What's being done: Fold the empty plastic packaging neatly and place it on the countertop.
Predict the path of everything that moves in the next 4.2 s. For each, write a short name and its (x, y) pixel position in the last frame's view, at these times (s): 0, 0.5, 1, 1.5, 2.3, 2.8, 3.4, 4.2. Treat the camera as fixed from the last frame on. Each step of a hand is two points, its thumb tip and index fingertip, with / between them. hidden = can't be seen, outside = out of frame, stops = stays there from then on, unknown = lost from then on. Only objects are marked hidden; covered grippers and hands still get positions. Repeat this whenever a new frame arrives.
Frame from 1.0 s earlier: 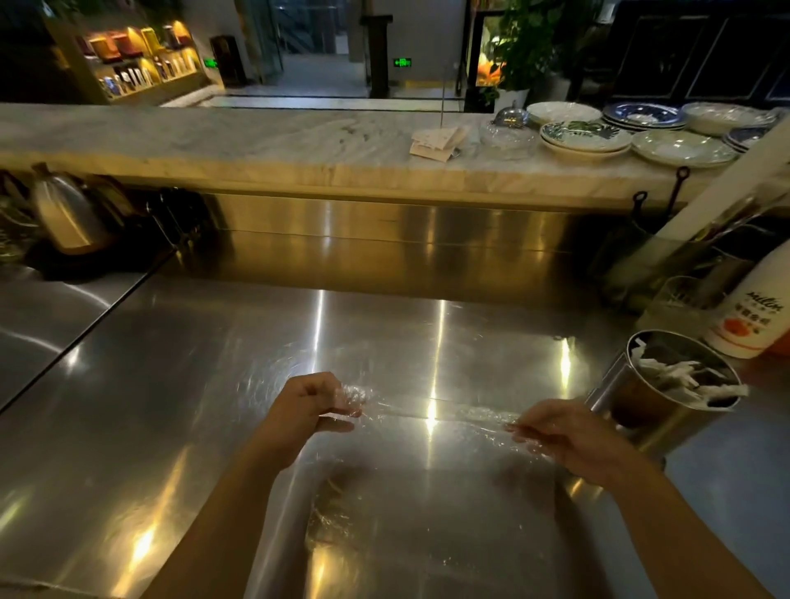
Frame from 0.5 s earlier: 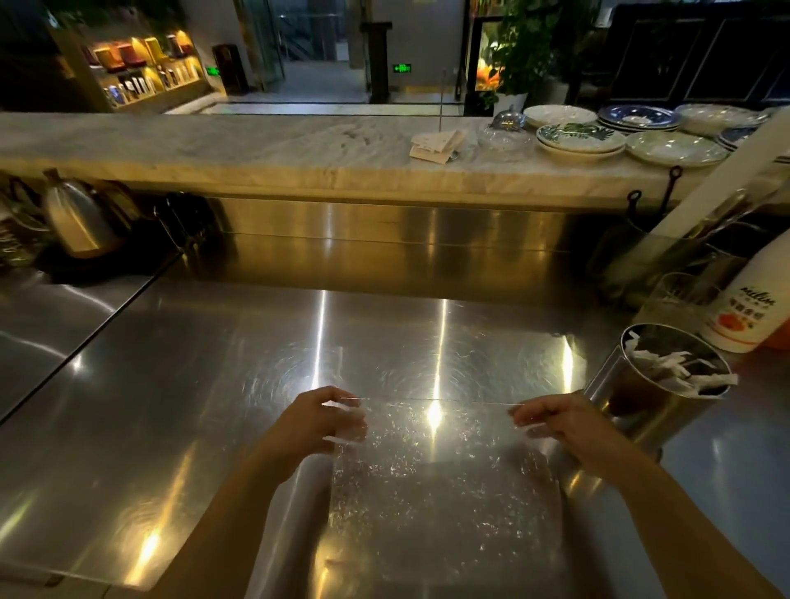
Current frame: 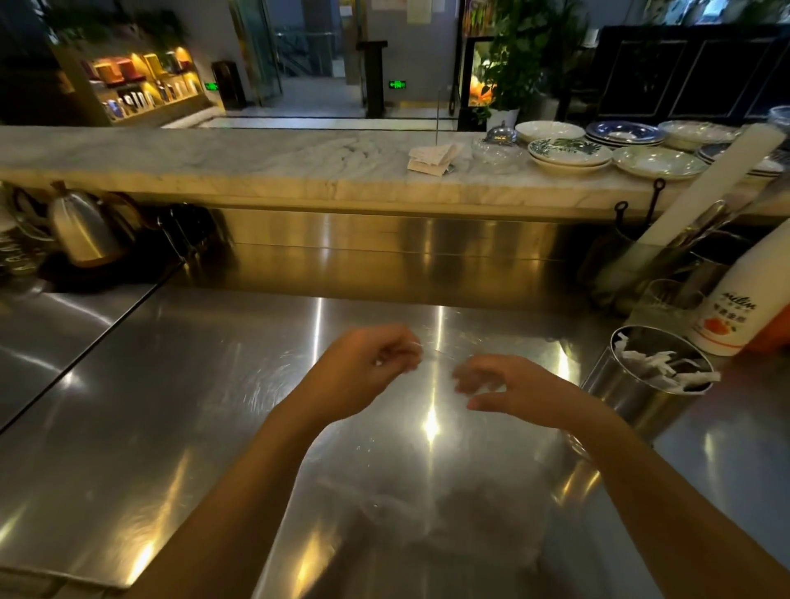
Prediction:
clear plastic packaging bag: (432, 445) (447, 379) (444, 397) (460, 406) (463, 421) (452, 420) (438, 434) (439, 403)
left hand: (417, 354)/(420, 359) (381, 344)/(409, 353) (411, 383)/(413, 386) (390, 380)/(404, 372) (456, 429)/(447, 378) (426, 401)/(425, 394) (416, 414)/(403, 395) (429, 410)/(413, 385)
right hand: (460, 402)/(447, 376) (492, 366)/(486, 360) (495, 399)/(487, 394) (515, 404)/(497, 390) (497, 405)/(468, 360) (506, 386)/(497, 352) (472, 411)/(482, 394) (448, 410)/(466, 381)

